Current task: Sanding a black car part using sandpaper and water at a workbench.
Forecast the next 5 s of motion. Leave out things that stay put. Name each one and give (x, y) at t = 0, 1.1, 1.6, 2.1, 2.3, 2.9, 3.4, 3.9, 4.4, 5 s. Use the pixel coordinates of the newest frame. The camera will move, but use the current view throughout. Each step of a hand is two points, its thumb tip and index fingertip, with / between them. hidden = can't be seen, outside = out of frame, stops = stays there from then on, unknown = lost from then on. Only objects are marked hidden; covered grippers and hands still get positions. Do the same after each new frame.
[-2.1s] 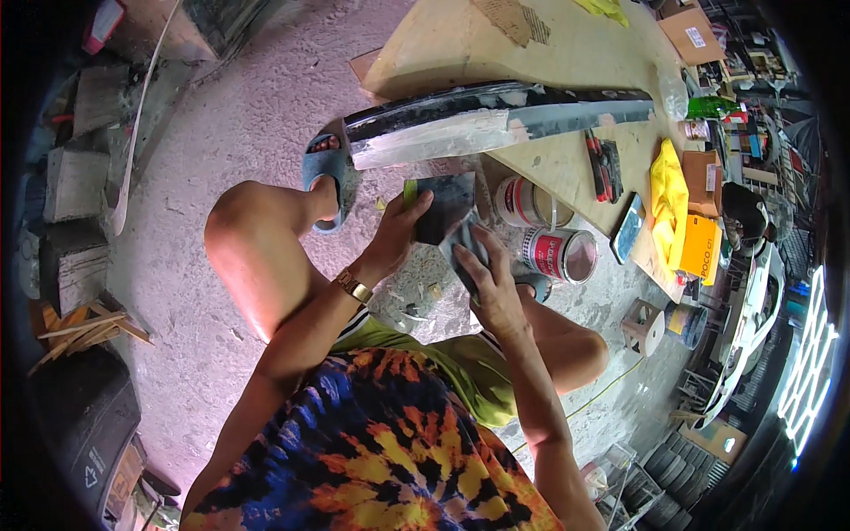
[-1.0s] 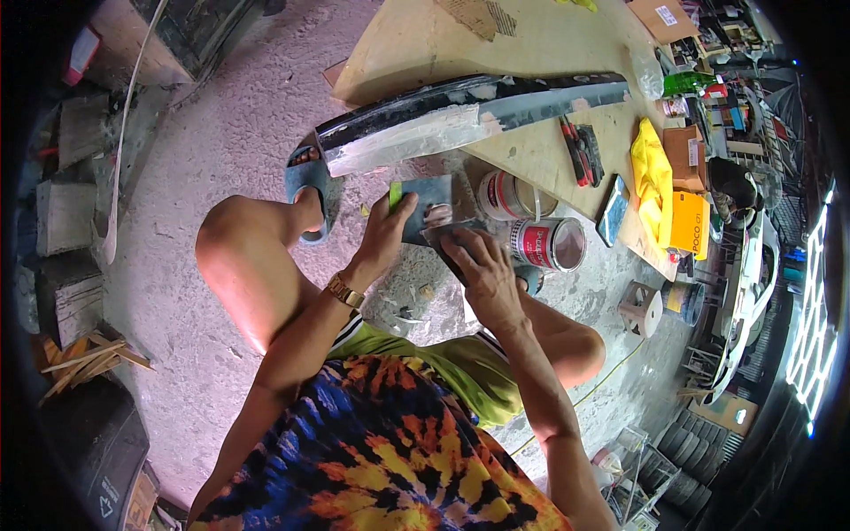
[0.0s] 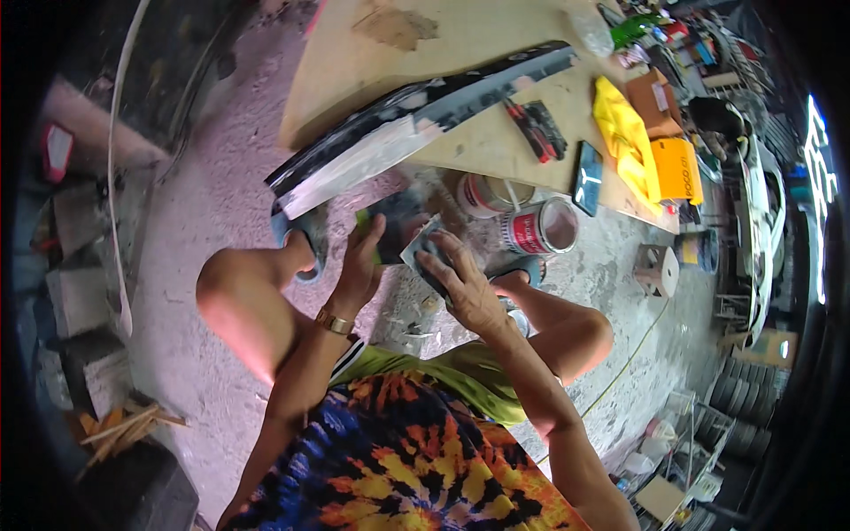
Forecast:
wide metal putty scraper with green grip and filler blob: (392, 224) (309, 154) (305, 98) (317, 101) (317, 101) (257, 132) (265, 136) (266, 135) (259, 130) (341, 156)
dark putty spreader with green grip: (430, 255) (492, 236) (411, 172) (401, 163) (404, 165) (425, 166) (427, 176) (384, 176) (407, 203) (431, 198)
long black car trim part with filler patches: (414, 119) (414, 119) (410, 123) (409, 121) (407, 120) (403, 121) (395, 121) (391, 121) (386, 120) (405, 103)
left hand: (387, 225)/(396, 211) (284, 154)/(301, 144) (280, 100)/(284, 98) (299, 98)/(310, 97) (298, 96)/(310, 95) (228, 131)/(236, 130) (236, 139)/(238, 143) (235, 140)/(243, 140) (231, 131)/(240, 135) (318, 154)/(323, 142)
right hand: (446, 285)/(420, 253) (531, 222)/(496, 214) (408, 204)/(395, 174) (399, 193)/(386, 165) (401, 196)/(389, 170) (422, 190)/(410, 162) (422, 206)/(411, 178) (381, 209)/(368, 179) (405, 239)/(392, 206) (427, 231)/(423, 194)

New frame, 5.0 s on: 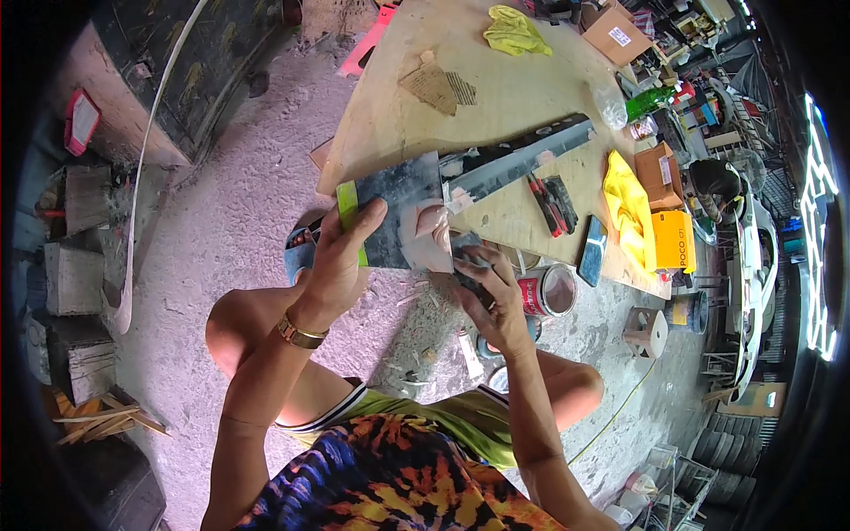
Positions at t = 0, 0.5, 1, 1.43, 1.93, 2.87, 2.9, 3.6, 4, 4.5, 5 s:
wide metal putty scraper with green grip and filler blob: (396, 215) (344, 180) (315, 180) (313, 178) (313, 175) (457, 268) (464, 268) (474, 269) (450, 265) (277, 167) (293, 181)
dark putty spreader with green grip: (469, 265) (446, 261) (414, 250) (410, 244) (414, 256) (511, 284) (512, 281) (512, 302) (510, 279) (464, 267) (433, 235)
long black car trim part with filler patches: (462, 177) (462, 177) (427, 185) (426, 185) (432, 185) (447, 185) (447, 185) (447, 185) (447, 185) (447, 185) (437, 180)
left hand: (375, 208)/(380, 197) (335, 180)/(335, 182) (289, 181)/(297, 182) (288, 180)/(296, 184) (290, 180)/(292, 183) (441, 259)/(447, 254) (457, 265)/(461, 264) (466, 261)/(471, 261) (444, 261)/(448, 255) (243, 176)/(263, 162) (277, 189)/(307, 185)
right hand: (460, 294)/(463, 261) (442, 293)/(430, 261) (405, 276)/(398, 248) (401, 273)/(392, 244) (406, 286)/(400, 258) (502, 303)/(498, 268) (506, 306)/(502, 270) (499, 333)/(504, 304) (497, 310)/(498, 278) (455, 291)/(449, 261) (426, 262)/(416, 235)

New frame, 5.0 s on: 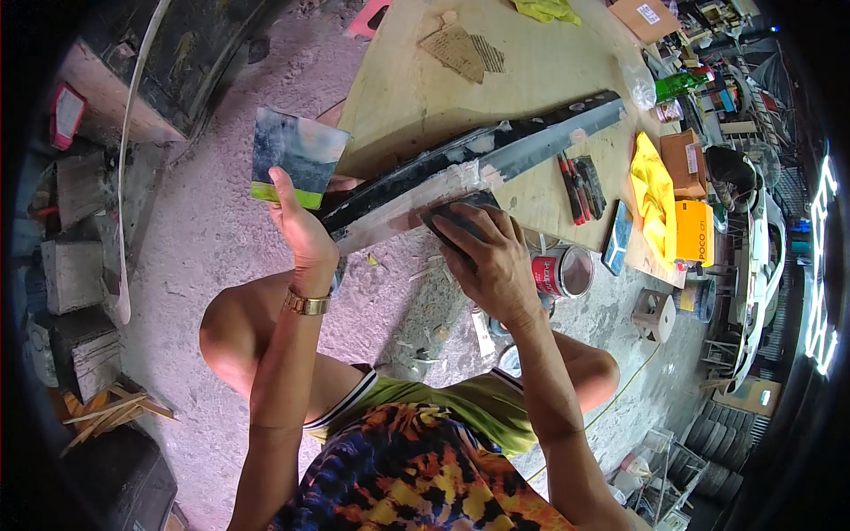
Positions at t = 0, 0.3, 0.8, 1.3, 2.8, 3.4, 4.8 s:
dark putty spreader with green grip: (460, 222) (457, 217) (460, 217) (475, 239) (493, 233) (477, 213) (475, 207)
left hand: (277, 170)/(313, 161) (270, 177)/(301, 165) (276, 174)/(291, 173) (275, 173)/(298, 166) (282, 173)/(289, 168) (285, 170)/(305, 169) (292, 171)/(305, 164)
right hand: (451, 251)/(441, 221) (448, 251)/(438, 219) (450, 252)/(442, 221) (462, 274)/(456, 243) (481, 268)/(475, 237) (464, 248)/(457, 219) (469, 239)/(460, 210)

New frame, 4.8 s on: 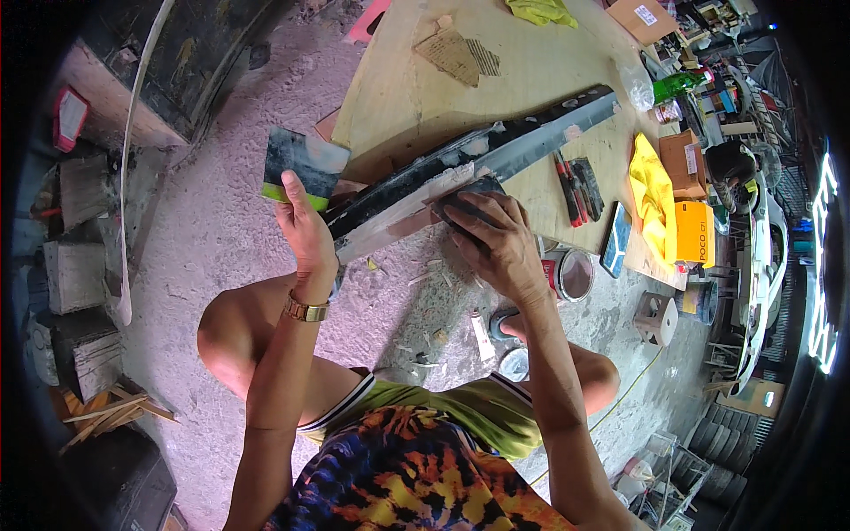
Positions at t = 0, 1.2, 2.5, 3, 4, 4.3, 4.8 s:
wide metal putty scraper with green grip and filler blob: (304, 169) (305, 168) (305, 167) (304, 168) (275, 164) (396, 298) (415, 306)
dark putty spreader with green grip: (469, 208) (486, 210) (449, 217) (459, 240) (500, 311) (483, 355) (515, 339)
left hand: (288, 174)/(302, 168) (288, 172)/(304, 171) (291, 170)/(311, 171) (289, 173)/(308, 168) (265, 177)/(267, 165) (393, 320)/(400, 288) (413, 318)/(414, 289)
right hand: (463, 240)/(454, 211) (476, 237)/(469, 207) (444, 249)/(433, 221) (450, 276)/(440, 248) (533, 327)/(509, 291) (468, 399)/(471, 363) (502, 366)/(505, 340)

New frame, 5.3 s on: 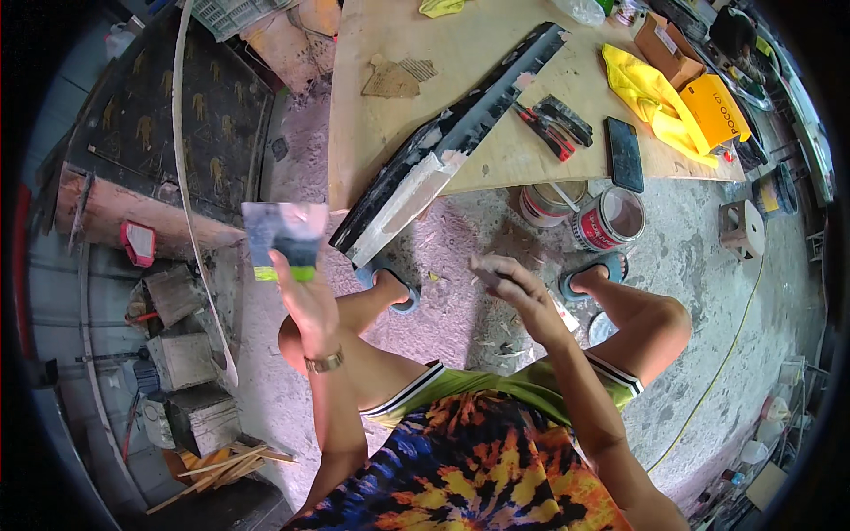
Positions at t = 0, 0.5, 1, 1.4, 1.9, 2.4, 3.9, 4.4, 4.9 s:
wide metal putty scraper with green grip and filler blob: (284, 240) (324, 250) (353, 274) (361, 278) (360, 279) (361, 277) (390, 247) (348, 263) (360, 254)
dark putty spreader with green grip: (489, 275) (477, 241) (472, 237) (477, 235) (465, 265) (459, 258) (464, 237) (485, 222) (471, 207)
long black car trim part with filler patches: (438, 141) (448, 147) (451, 160) (448, 165) (449, 166) (448, 166) (427, 166) stops
left hand: (277, 252)/(283, 227) (313, 265)/(330, 244) (338, 292)/(348, 265) (343, 295)/(351, 268) (343, 296)/(353, 271) (343, 296)/(353, 269) (390, 253)/(395, 245) (331, 283)/(337, 266) (347, 269)/(356, 265)
right hand: (498, 289)/(484, 268) (491, 241)/(482, 221) (483, 245)/(478, 223) (478, 251)/(476, 227) (471, 279)/(468, 259) (460, 274)/(464, 248) (485, 284)/(454, 255) (499, 252)/(474, 226) (489, 241)/(463, 219)

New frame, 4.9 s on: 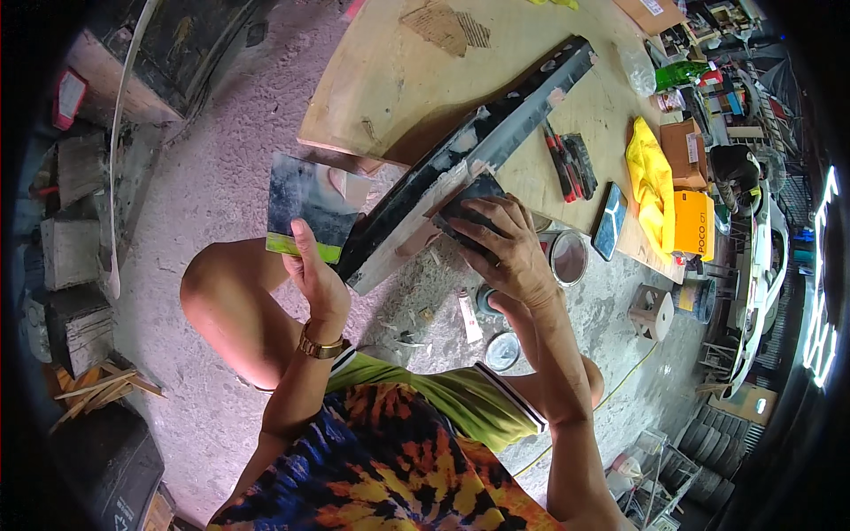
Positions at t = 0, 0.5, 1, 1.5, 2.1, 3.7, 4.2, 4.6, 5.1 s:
wide metal putty scraper with green grip and filler blob: (315, 207) (316, 207) (354, 191) (327, 194) (333, 195) (313, 193) (309, 190) (297, 216) (409, 283)
dark putty spreader with green grip: (469, 211) (469, 212) (491, 216) (490, 223) (479, 226) (490, 235) (455, 252) (451, 304) (473, 301)
left hand: (296, 225)/(302, 217) (297, 223)/(301, 214) (347, 199)/(346, 184) (311, 207)/(311, 194) (317, 213)/(311, 198) (303, 201)/(296, 187) (305, 197)/(301, 182) (294, 235)/(272, 197) (396, 291)/(398, 260)
right hand: (469, 253)/(457, 222) (467, 251)/(458, 225) (483, 251)/(482, 213) (474, 244)/(473, 213) (458, 240)/(461, 213) (516, 235)/(494, 219) (446, 265)/(462, 234) (442, 326)/(453, 296) (484, 337)/(470, 308)

